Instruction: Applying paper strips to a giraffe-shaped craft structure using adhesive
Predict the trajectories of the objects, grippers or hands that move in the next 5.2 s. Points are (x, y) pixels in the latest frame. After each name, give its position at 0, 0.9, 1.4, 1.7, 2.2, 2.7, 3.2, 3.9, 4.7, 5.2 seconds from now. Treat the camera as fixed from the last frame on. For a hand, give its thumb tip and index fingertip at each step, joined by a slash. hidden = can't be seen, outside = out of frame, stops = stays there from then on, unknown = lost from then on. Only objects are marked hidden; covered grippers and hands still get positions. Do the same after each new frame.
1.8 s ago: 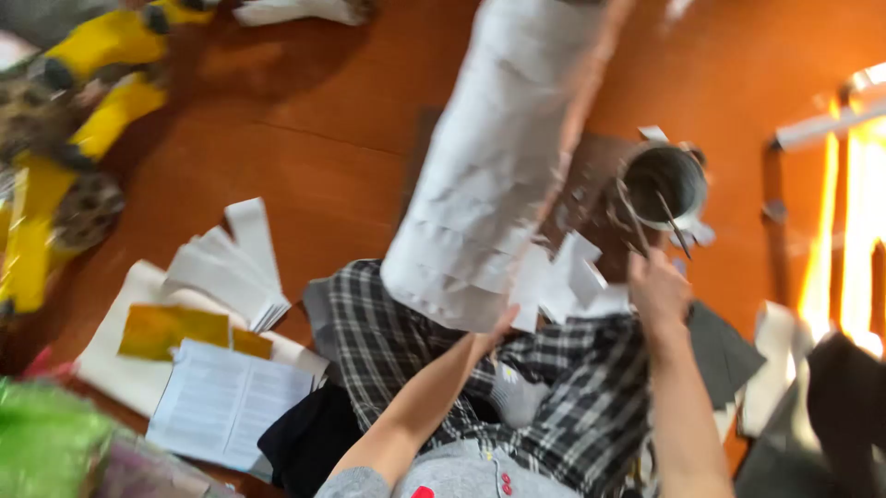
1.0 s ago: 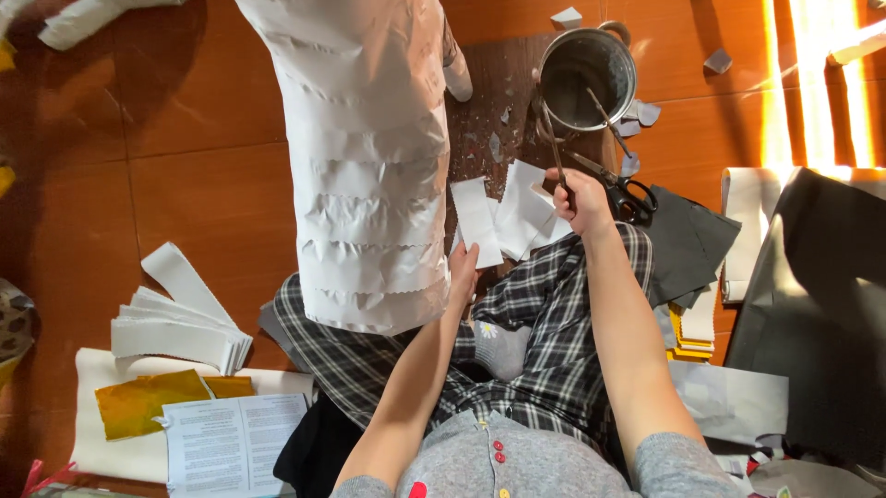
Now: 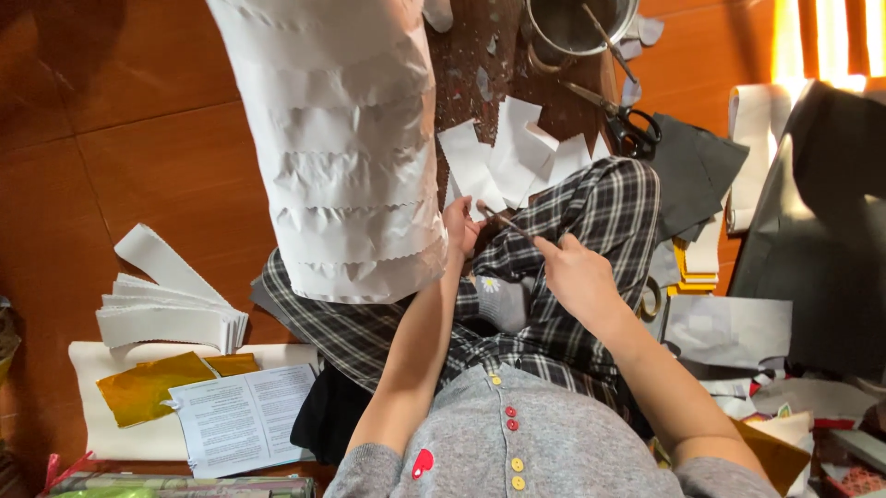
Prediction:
wooden glue stick: (512, 227) (536, 227) (472, 171) (501, 168) (503, 170) (535, 151) (583, 43) stops
white paper strip: (471, 169) (471, 170) (470, 175) (474, 177) (475, 176) (476, 177) (487, 167) (519, 235) (518, 297) (526, 297)
left hand: (470, 196)/(472, 199) (470, 198)/(472, 203) (468, 201)/(471, 204) (470, 201)/(473, 208) (474, 199)/(479, 204) (474, 203)/(476, 204) (484, 188)/(484, 191) (497, 233)/(515, 226) (484, 314)/(492, 310) unknown
right hand: (553, 256)/(535, 239) (576, 267)/(558, 241) (504, 214)/(483, 188) (528, 207)/(509, 179) (534, 214)/(511, 188) (538, 171)/(528, 148) (571, 138)/(559, 119) (549, 236)/(540, 208) (542, 271)/(547, 275) (553, 282)/(556, 278)

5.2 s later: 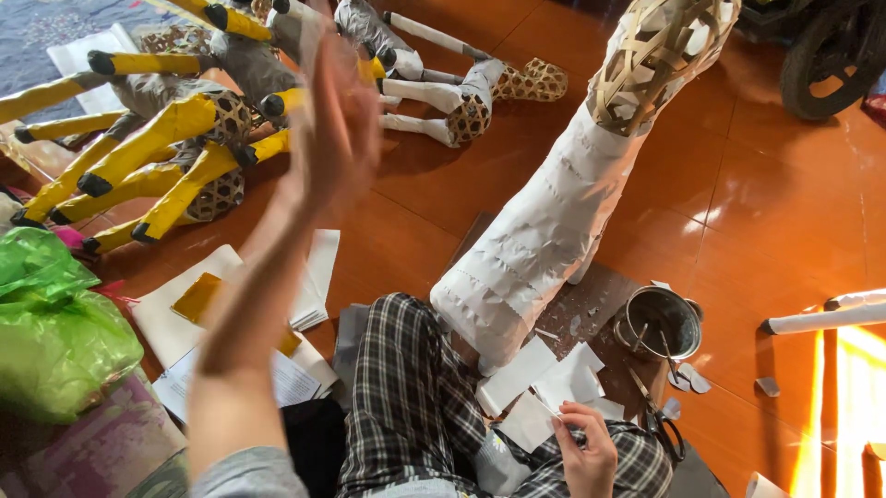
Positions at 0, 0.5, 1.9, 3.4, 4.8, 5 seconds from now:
white paper strip: (529, 421) (528, 409) (529, 412) (560, 361) (593, 141) (587, 143)
left hand: (367, 95)/(332, 36) (278, 86)/(283, 85) (519, 412)/(512, 403) (547, 337)/(542, 333) (588, 81)/(594, 89) (587, 82)/(594, 90)
right hand: (554, 423)/(558, 421) (547, 411)/(548, 411) (519, 421)/(519, 410) (551, 373)/(565, 347) (660, 130)/(659, 124) (662, 121)/(670, 111)

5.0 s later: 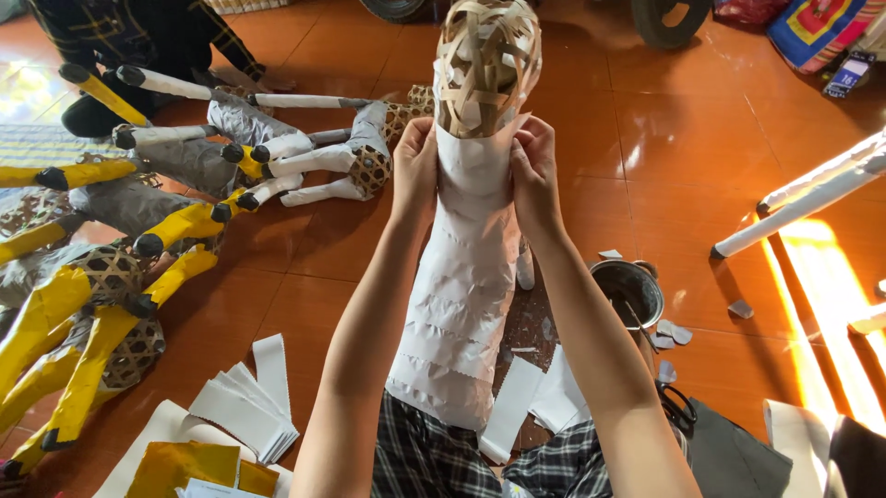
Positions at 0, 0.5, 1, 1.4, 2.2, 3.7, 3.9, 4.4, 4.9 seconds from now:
white paper strip: (473, 160) (470, 161) (473, 154) (466, 156) (451, 151) stops
white paper strip: hidden hidden hidden hidden (541, 408) (529, 418) (526, 421) (528, 420) (522, 412)
left hand: (432, 122)/(442, 126) (420, 122)/(426, 109) (416, 117)/(446, 93) (399, 120)/(444, 110) (505, 450)/(517, 474) (497, 430)/(504, 436) stops
right hand: (514, 135)/(518, 123) (516, 140)/(517, 132) (519, 110)/(517, 126) (532, 106)/(519, 125) (542, 397)/(540, 398) (525, 417)/(531, 410) (527, 417)/(531, 407) (525, 419)/(529, 410) (521, 419)/(532, 401)

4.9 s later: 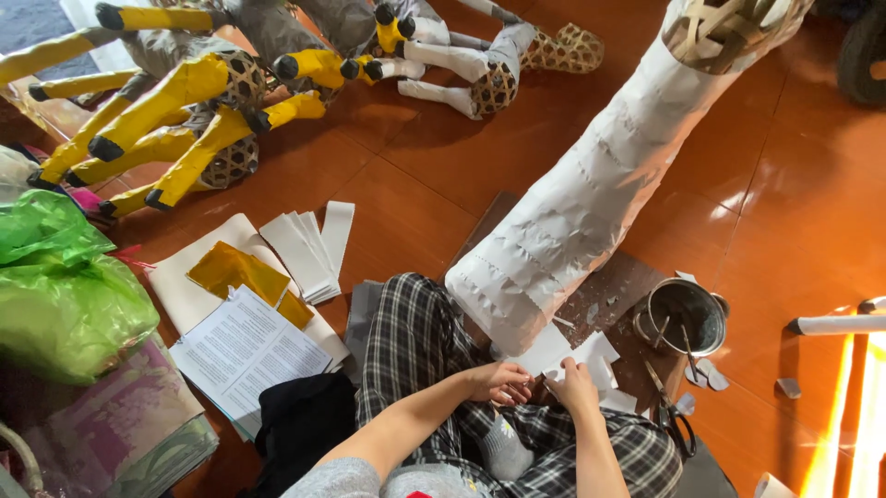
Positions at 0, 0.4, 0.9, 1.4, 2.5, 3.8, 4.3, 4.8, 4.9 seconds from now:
white paper strip: (555, 372) (559, 379) (558, 382) (561, 377) (532, 369) (533, 387) (543, 389) stops
left hand: (532, 378)/(533, 384) (536, 380)/(538, 386) (537, 378)/(539, 387) (539, 379)/(541, 385) (535, 357)/(534, 382) (534, 396)/(543, 391) stops
right hand: (547, 378)/(563, 368) (557, 372)/(563, 372) (563, 377)/(571, 388) (572, 380)/(579, 373) (534, 382)/(533, 383) (562, 378)/(560, 364) (569, 379)/(562, 371) stops

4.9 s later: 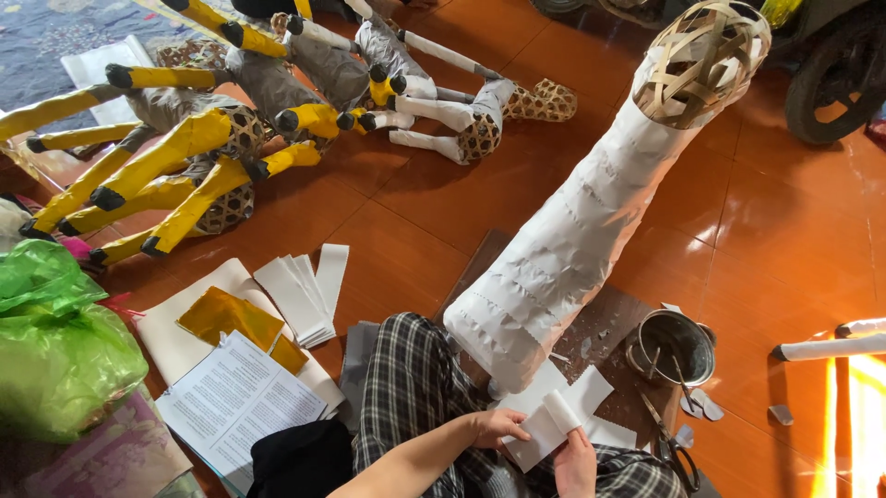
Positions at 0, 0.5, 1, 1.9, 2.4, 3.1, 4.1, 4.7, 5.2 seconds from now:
wooden glue stick: (653, 364) (653, 364) (653, 364) (653, 364) (653, 364) (650, 373) (638, 362) (635, 364) (649, 363)
white paper strip: (543, 429) (546, 432) (538, 439) (536, 431) (532, 425) (531, 422) (533, 419) (543, 399) (539, 425)
left hand: (532, 437)/(543, 432) (526, 446)/(543, 434) (523, 449)/(537, 436) (511, 446)/(534, 428) (520, 438)/(534, 423) (524, 432)/(532, 419) (525, 431)/(523, 421) (535, 399)/(534, 381) (532, 410)/(528, 424)
right hand: (568, 419)/(563, 408) (575, 421)/(569, 414) (621, 410)/(610, 401) (670, 392)/(665, 383) (666, 389)/(639, 375) (639, 406)/(649, 395) (627, 392)/(639, 384) (629, 400)/(625, 399) (647, 418)/(642, 405)

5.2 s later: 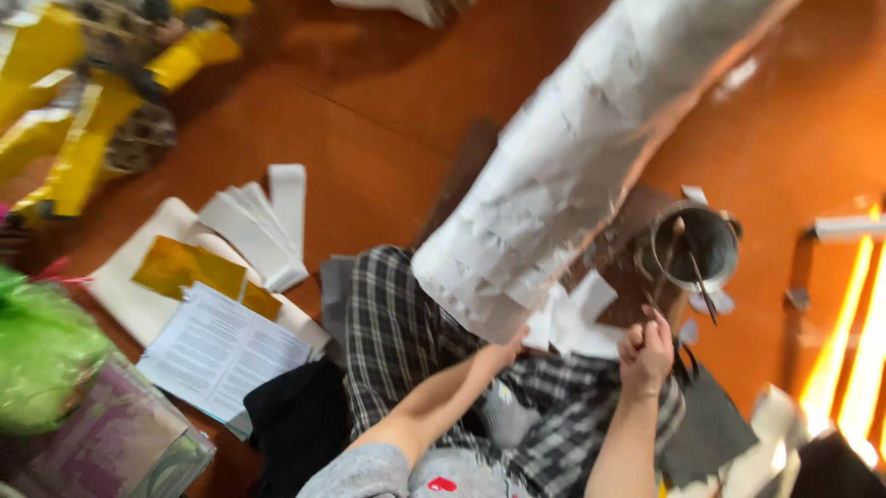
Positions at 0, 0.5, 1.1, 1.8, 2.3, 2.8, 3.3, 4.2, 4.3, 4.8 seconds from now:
wooden glue stick: (662, 270) (563, 327) (562, 324) (549, 364) (574, 375) (563, 338) (552, 332) (566, 315) (577, 316) (630, 319)
white paper strip: (537, 324) (529, 318) (536, 310) (535, 302) (536, 321) (535, 322) (529, 316) (536, 312) stops
left hand: (530, 311)/(526, 322) (537, 311)/(518, 302) (534, 321)/(528, 317) (522, 297)/(524, 297) (526, 304)/(540, 307) (526, 306)/(540, 311) (524, 318)/(528, 322) (530, 325)/(528, 327) (528, 326)/(526, 328) (529, 332)/(525, 332)
right hand: (653, 323)/(648, 310) (579, 376)/(575, 352) (571, 376)/(567, 349) (566, 401)/(565, 387) (589, 413)/(589, 398) (579, 389)/(579, 362) (565, 382)/(560, 358) (571, 365)/(569, 335) (574, 362)/(574, 334) (614, 360)/(622, 329)

